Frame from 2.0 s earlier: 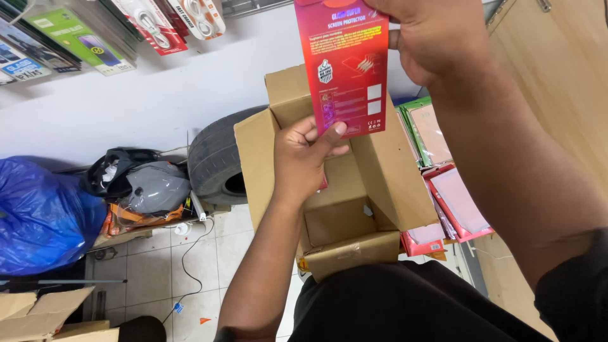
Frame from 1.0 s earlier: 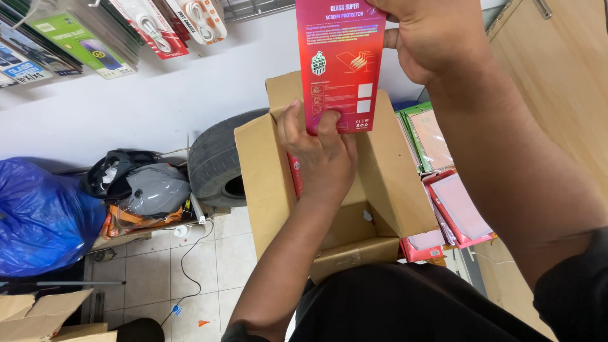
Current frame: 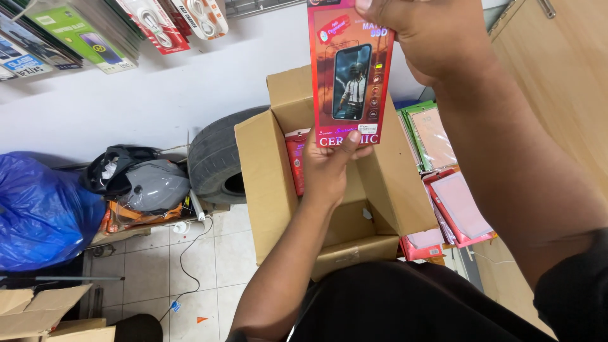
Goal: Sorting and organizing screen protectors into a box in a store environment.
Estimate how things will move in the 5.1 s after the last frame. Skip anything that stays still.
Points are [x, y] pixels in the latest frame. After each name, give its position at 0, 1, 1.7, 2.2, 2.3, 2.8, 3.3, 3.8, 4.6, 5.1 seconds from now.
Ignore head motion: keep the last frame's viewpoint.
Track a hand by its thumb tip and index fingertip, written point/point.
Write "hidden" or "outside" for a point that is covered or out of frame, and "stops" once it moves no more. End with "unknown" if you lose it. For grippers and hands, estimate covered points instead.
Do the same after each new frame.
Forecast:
pink-red screen protector package: [350, 72] [327, 147] [305, 160] stops
dark red Ceramics package: [458, 209] [458, 209] [458, 209] [458, 209] [458, 209] [458, 209] [456, 190] [466, 193] [427, 192] [363, 180]
screen protector in white sleeve: [462, 205] [462, 205] [462, 205] [462, 205] [462, 205] [462, 205] [459, 188] [470, 190] [434, 194] [431, 180]
left hand: [355, 132]/[346, 117] [316, 175]/[297, 158] [317, 191]/[309, 186] [358, 177]/[347, 168] [396, 179]/[385, 168] [445, 208]/[438, 196] [446, 206]/[439, 196] [443, 210]/[436, 202] [388, 156]/[388, 162] [329, 158]/[367, 143]
right hand: [367, 6]/[377, 2] [337, 147]/[340, 128] [300, 168]/[315, 157] [386, 167]/[394, 153] [429, 178]/[436, 168] [443, 215]/[465, 191] [443, 217]/[468, 192] [466, 210]/[484, 188] [443, 202]/[441, 182] [440, 178]/[439, 167]

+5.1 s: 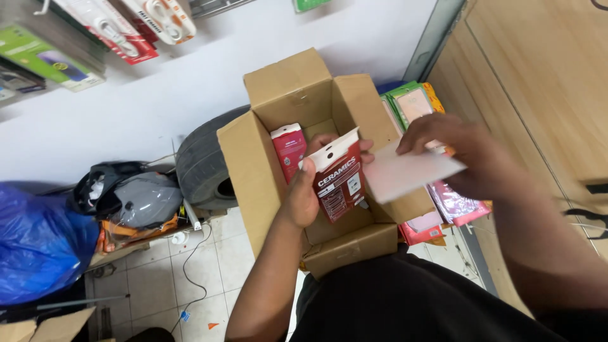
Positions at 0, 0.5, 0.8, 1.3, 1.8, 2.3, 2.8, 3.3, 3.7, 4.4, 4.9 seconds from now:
dark red Ceramics package: [340, 179] [342, 182] [361, 182] [367, 180] [380, 199] [379, 179] [358, 165] [373, 153] [354, 155] [328, 167] [322, 152]
screen protector in white sleeve: [410, 170] [398, 124] [402, 117] [374, 156] hidden hidden hidden hidden hidden hidden hidden
left hand: [304, 158]/[344, 137] [284, 154]/[367, 139] [330, 153]/[388, 153] [311, 131]/[383, 127] [350, 152]/[381, 143] [380, 151]/[377, 142] [349, 122]/[346, 113] [362, 127]/[351, 105] [344, 140]/[346, 120] [334, 156]/[317, 128] [301, 176]/[275, 154]
right hand: [422, 165]/[419, 155] [391, 132]/[393, 122] [410, 123]/[428, 63] [378, 175]/[380, 148] [381, 166]/[387, 131] [398, 145]/[397, 146] [368, 202]/[360, 199] [373, 199]/[369, 165] [371, 196]/[384, 154] [345, 211]/[339, 172] [342, 169]/[341, 166]

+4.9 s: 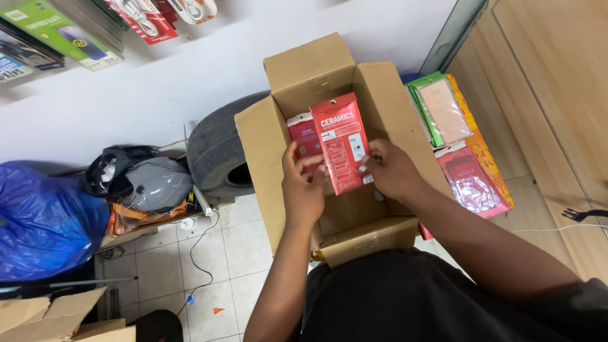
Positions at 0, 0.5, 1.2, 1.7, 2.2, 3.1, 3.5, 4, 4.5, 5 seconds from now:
dark red Ceramics package: [342, 143] [305, 142] [300, 135] [309, 145] stops
dark red Ceramics package: [468, 220] [468, 220] [468, 220] [468, 220] [475, 152] [533, 162] [449, 201] [481, 199] [486, 200] [492, 195]
screen protector in white sleeve: [472, 212] [472, 212] [472, 212] [472, 212] [478, 142] [568, 133] [490, 184] outside [504, 114] [494, 168]
left hand: [322, 167]/[296, 143] [314, 176]/[299, 163] [316, 169]/[306, 158] [398, 178]/[394, 168] [447, 201]/[430, 189] [404, 177]/[385, 145] [349, 158]/[387, 154] [359, 153]/[415, 149] [367, 159]/[417, 159] [359, 149]/[416, 136]
right hand: [361, 160]/[360, 158] [317, 180]/[322, 139] [311, 168]/[309, 133] [445, 177]/[452, 170] [425, 198]/[448, 165] [433, 174]/[438, 144] [414, 194]/[410, 181] [455, 125]/[457, 102] [469, 130]/[506, 44] [415, 200]/[410, 174]

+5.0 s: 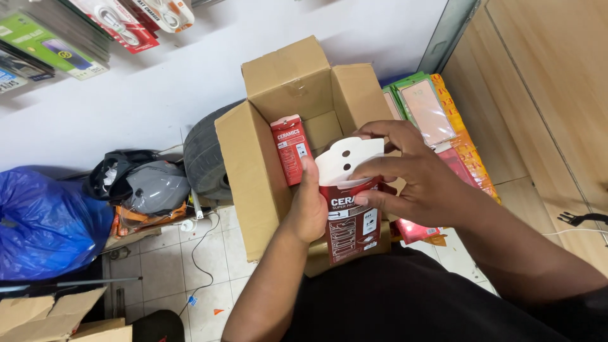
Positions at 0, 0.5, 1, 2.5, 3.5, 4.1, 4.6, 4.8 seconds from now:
dark red Ceramics package: [351, 209] [363, 208] [387, 160] [321, 127] [315, 137] [285, 152] [290, 149] [290, 149]
left hand: [298, 156]/[364, 142] [354, 169]/[345, 156] [375, 177]/[378, 167] [320, 178]/[322, 157] [299, 184]/[281, 153] [294, 194]/[289, 184] [302, 195]/[300, 190] [329, 194]/[326, 181]
right hand: [361, 207]/[354, 181] [359, 200]/[367, 170] [393, 139]/[403, 117] [337, 125]/[333, 125] [332, 143]/[335, 130] [297, 172]/[284, 153] [311, 148]/[318, 129] [434, 160]/[453, 149]

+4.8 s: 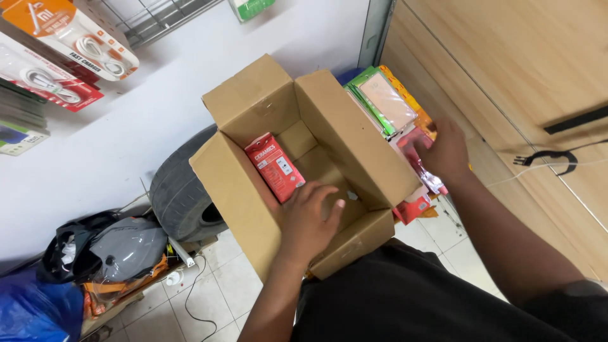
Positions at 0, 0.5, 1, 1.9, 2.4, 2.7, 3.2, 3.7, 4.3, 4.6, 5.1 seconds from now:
red-orange package with VIVO label: hidden [423, 158] [446, 138] [338, 166] [349, 180] [345, 181] [350, 184] [351, 182] [338, 153] [316, 78] [298, 71]
red screen protector in clear wrap: [423, 160] [428, 147] [450, 127] [350, 158] [365, 77] [355, 73] [348, 132] hidden hidden hidden hidden
left hand: [341, 202]/[333, 190] [396, 191]/[393, 172] [396, 185]/[392, 169] [280, 144]/[341, 113] [299, 155]/[353, 127] [288, 153]/[348, 125] [294, 155]/[356, 124] [283, 153]/[356, 128] [328, 124]/[318, 109] [328, 129]/[312, 104] [362, 128]/[287, 80]
right hand: [417, 141]/[431, 126] [425, 167]/[446, 134] [465, 130]/[471, 112] [372, 160]/[363, 134] [360, 106]/[352, 94] [359, 102]/[345, 80] [362, 127]/[357, 94] [360, 161]/[356, 122] [356, 147]/[364, 124] [336, 70]/[354, 43] [327, 76]/[342, 54]

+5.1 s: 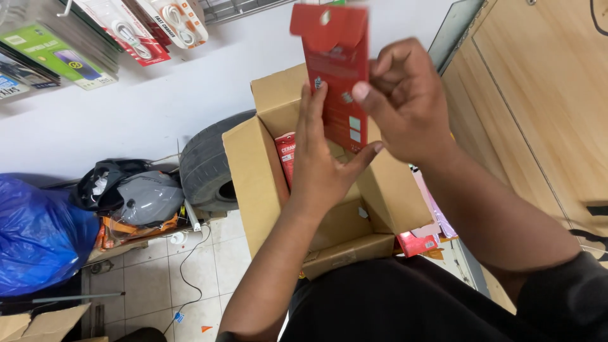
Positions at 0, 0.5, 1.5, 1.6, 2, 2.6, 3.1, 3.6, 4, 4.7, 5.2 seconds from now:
red-orange package with VIVO label: [335, 78] [355, 109] [293, 139] [293, 149] [296, 161] stops
dark red Ceramics package: [417, 243] [417, 243] [417, 243] [417, 243] [417, 243] [417, 243] [417, 243] [417, 243] [417, 243] [469, 170] [511, 155]
screen protector in white sleeve: hidden hidden hidden hidden hidden hidden hidden [422, 181] [423, 177] [440, 175] [445, 164]
left hand: [379, 146]/[319, 82] [344, 151]/[344, 112] [295, 138]/[304, 132] [296, 147]/[297, 147] [280, 181]/[271, 171] [294, 182]/[289, 179] [301, 181]/[294, 174] [423, 207]/[406, 197] [425, 204]/[407, 191] [422, 204]/[405, 199] [405, 161]/[401, 140]
right hand: [360, 89]/[380, 72] [377, 83]/[402, 16] [309, 187]/[307, 146] [311, 173]/[315, 138] [302, 177]/[310, 156] [297, 197]/[288, 179] [313, 195]/[307, 155] [416, 214]/[431, 192] [408, 215]/[425, 191] [433, 201]/[442, 187] [444, 193]/[455, 172]

